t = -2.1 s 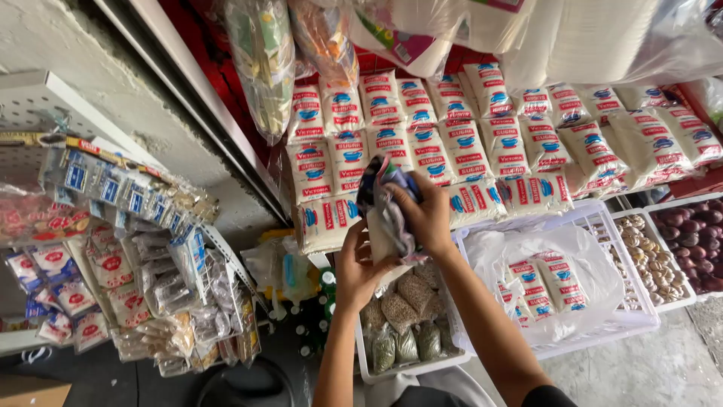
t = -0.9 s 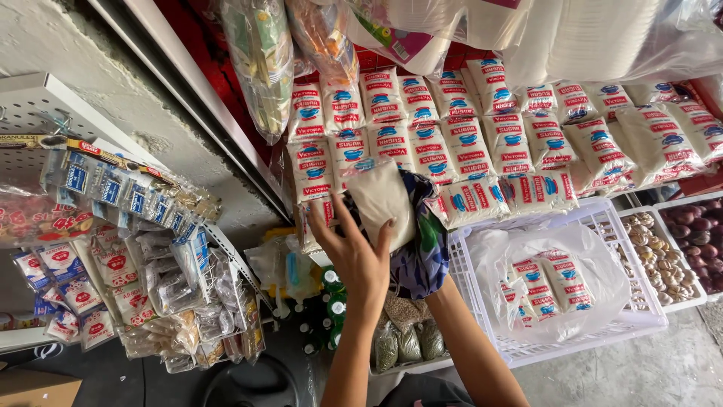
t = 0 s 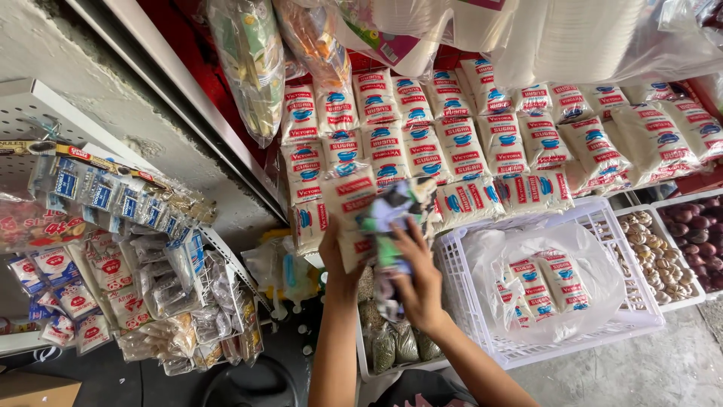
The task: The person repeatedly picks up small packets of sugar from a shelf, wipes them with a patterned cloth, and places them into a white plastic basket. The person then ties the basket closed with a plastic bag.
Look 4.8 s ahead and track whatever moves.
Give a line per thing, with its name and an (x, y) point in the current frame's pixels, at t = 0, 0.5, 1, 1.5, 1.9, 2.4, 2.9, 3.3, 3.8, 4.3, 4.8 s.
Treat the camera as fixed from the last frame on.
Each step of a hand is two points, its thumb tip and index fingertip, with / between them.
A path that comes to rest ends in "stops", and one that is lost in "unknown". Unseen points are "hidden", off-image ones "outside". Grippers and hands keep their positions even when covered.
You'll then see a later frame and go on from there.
blue, green and black patterned cloth: (395, 232) (357, 219) (382, 221) (409, 214) (419, 188) (439, 133) (397, 146) stops
white Victoria sugar packet: (351, 213) (341, 231) (357, 201) (368, 195) (371, 203) (347, 227) (381, 234) (472, 243) (579, 269) (570, 253) (537, 256)
left hand: (328, 216)/(354, 198) (339, 230)/(363, 208) (333, 218)/(352, 190) (396, 224)/(377, 204) (382, 226)/(356, 197) (344, 236)/(330, 222) (368, 239)/(351, 221) (464, 244)/(444, 227) (565, 253)/(555, 253) (559, 243)/(549, 238) (524, 244)/(512, 239)
right hand: (403, 260)/(404, 227) (349, 230)/(346, 190) (383, 208)/(400, 185) (414, 197)/(415, 189) (423, 174)/(434, 169) (443, 124)/(463, 122) (409, 187)/(403, 161) (494, 277)/(485, 231) (589, 285)/(581, 277) (560, 279)/(559, 276) (537, 275)/(540, 266)

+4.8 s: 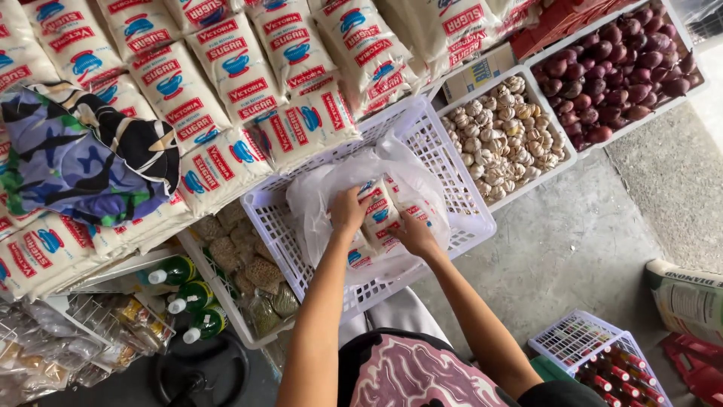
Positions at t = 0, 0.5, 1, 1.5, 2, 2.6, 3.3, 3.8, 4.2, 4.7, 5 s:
blue, green and black patterned cloth: (88, 153) (88, 153) (88, 153) (88, 153) (88, 153) (88, 153) (169, 150) (268, 209) (245, 215) (254, 253) (180, 243)
white Victoria sugar packet: (378, 215) (378, 222) (375, 221) (375, 222) (376, 261) stops
white Victoria sugar packet: (112, 168) (112, 168) (112, 168) (112, 168) (112, 168) (112, 168) (112, 168) (112, 168) (112, 168) (101, 171) (95, 233)
left hand: (372, 198)/(361, 194) (371, 211)/(361, 189) (382, 234)/(373, 211) (376, 245)/(367, 221) (349, 272)/(347, 258) (199, 314)/(192, 305) (66, 245)/(61, 231) (139, 235)/(114, 184) (145, 235)/(104, 187) (108, 209)/(93, 185) outside
right hand: (388, 232)/(397, 215) (389, 244)/(400, 226) (390, 237)/(401, 222) (393, 235)/(387, 218) (377, 262)/(381, 235) (167, 279)/(156, 267) (168, 169)/(173, 163) (223, 189)/(229, 179) (273, 245)/(277, 232) (232, 257)/(239, 241) (149, 269)/(163, 251)

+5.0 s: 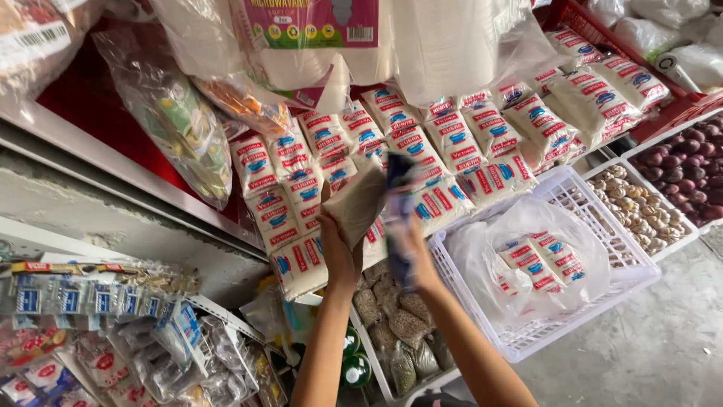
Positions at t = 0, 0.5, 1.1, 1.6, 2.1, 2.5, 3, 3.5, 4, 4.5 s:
blue, green and black patterned cloth: (400, 220) (373, 220) (412, 220) (425, 248) (340, 272) (360, 250) (390, 226) (360, 171) (350, 172) (350, 172)
white Victoria sugar packet: (357, 203) (355, 254) (377, 252) (354, 272) (342, 284) (327, 269) (347, 255) (333, 267) (375, 261) (490, 250)
left hand: (314, 216)/(327, 186) (336, 266)/(339, 232) (326, 292)/(369, 259) (317, 279)/(326, 240) (327, 313)/(338, 262) (319, 287)/(290, 245) (363, 267)/(345, 253) (346, 278)/(314, 265) (363, 272)/(352, 258) (485, 250)/(476, 247)
right hand: (394, 228)/(392, 223) (372, 230)/(380, 197) (430, 206)/(427, 199) (450, 248)/(440, 241) (341, 301)/(328, 259) (364, 250)/(353, 237) (387, 224)/(397, 197) (347, 186)/(375, 142) (399, 258)/(381, 220) (509, 260)/(511, 245)

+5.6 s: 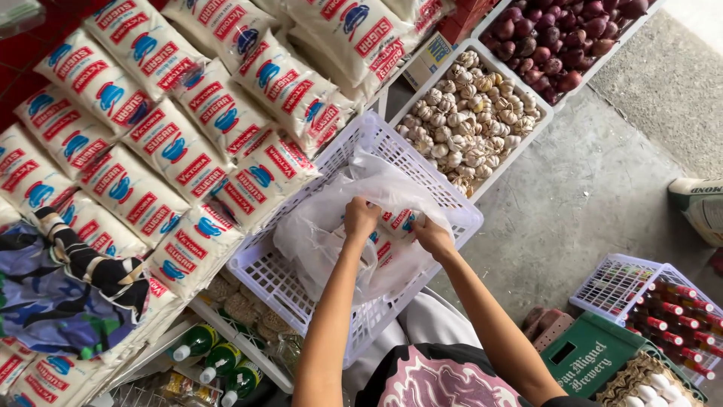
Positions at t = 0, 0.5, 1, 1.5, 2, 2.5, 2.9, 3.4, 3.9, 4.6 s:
blue, green and black patterned cloth: (68, 285) (68, 285) (68, 285) (68, 285) (68, 285) (68, 285) (68, 285) (68, 285) (68, 285) (110, 264)
left hand: (381, 203)/(372, 207) (378, 197)/(367, 190) (393, 218)/(381, 201) (391, 229)/(357, 210) (393, 258)/(362, 233) (394, 255)/(362, 230) (365, 285)/(334, 268) (334, 325)/(324, 312) (176, 398)/(172, 387) (54, 330)/outside
right hand: (411, 222)/(414, 227) (409, 221)/(415, 206) (397, 235)/(397, 214) (396, 237)/(407, 212) (393, 235)/(381, 207) (392, 236)/(380, 207) (384, 263)/(358, 244) (355, 303)/(341, 284) (122, 361)/(76, 349) (138, 300)/(103, 287)

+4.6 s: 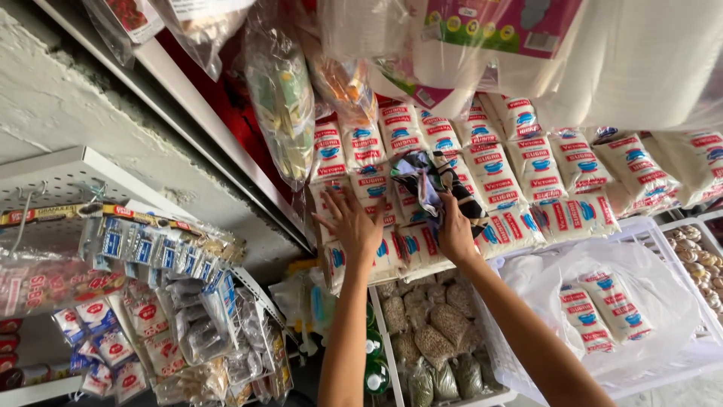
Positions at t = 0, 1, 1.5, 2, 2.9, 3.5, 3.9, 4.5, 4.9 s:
blue, green and black patterned cloth: (435, 187) (399, 233) (414, 245) (441, 237) (485, 299) (501, 309) (455, 319) (459, 320) (479, 330)
white Victoria sugar packet: (371, 194) (383, 256) (401, 261) (426, 263) (462, 265) (475, 274) (440, 261) (429, 266) (427, 269)
left hand: (382, 203)/(344, 185) (367, 252)/(385, 234) (424, 283)/(410, 255) (445, 284)/(421, 256) (457, 278)/(432, 258) (484, 286)/(446, 246) (432, 308)/(439, 274) (416, 305)/(434, 275) (423, 295)/(428, 277)
right hand: (444, 217)/(441, 194) (397, 265)/(388, 231) (411, 237)/(410, 202) (437, 212)/(445, 209) (482, 235)/(487, 214) (475, 274)/(486, 236) (444, 327)/(436, 283) (446, 331)/(435, 296) (495, 301)/(496, 277)

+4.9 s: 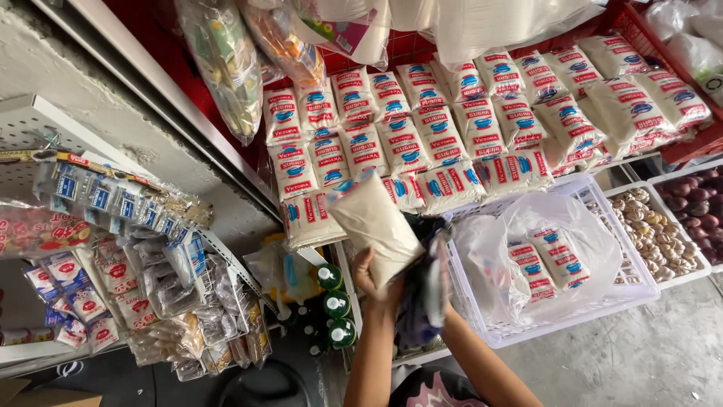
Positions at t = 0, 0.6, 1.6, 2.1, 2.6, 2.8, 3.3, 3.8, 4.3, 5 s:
blue, green and black patterned cloth: (424, 285) (461, 245) (384, 236) (359, 239) (385, 206) (382, 183) (381, 156) stops
white Victoria sugar packet: (375, 230) (415, 217) (355, 220) (334, 215) (343, 197) (332, 203) (345, 215) (452, 227) (537, 221) (526, 248)
left hand: (371, 253)/(378, 238) (400, 239)/(392, 218) (342, 239)/(375, 219) (331, 231)/(341, 214) (359, 214)/(357, 207) (343, 214)/(339, 209) (354, 236)/(341, 219) (454, 225)/(447, 212) (545, 218)/(531, 205) (514, 241)/(505, 229)
right hand: (435, 256)/(438, 235) (462, 212)/(462, 200) (386, 221)/(386, 228) (345, 221)/(354, 188) (389, 185)/(395, 166) (383, 165)/(393, 144) (379, 200)/(368, 176) (469, 259)/(461, 232) (552, 239)/(543, 231) (544, 253)/(544, 254)

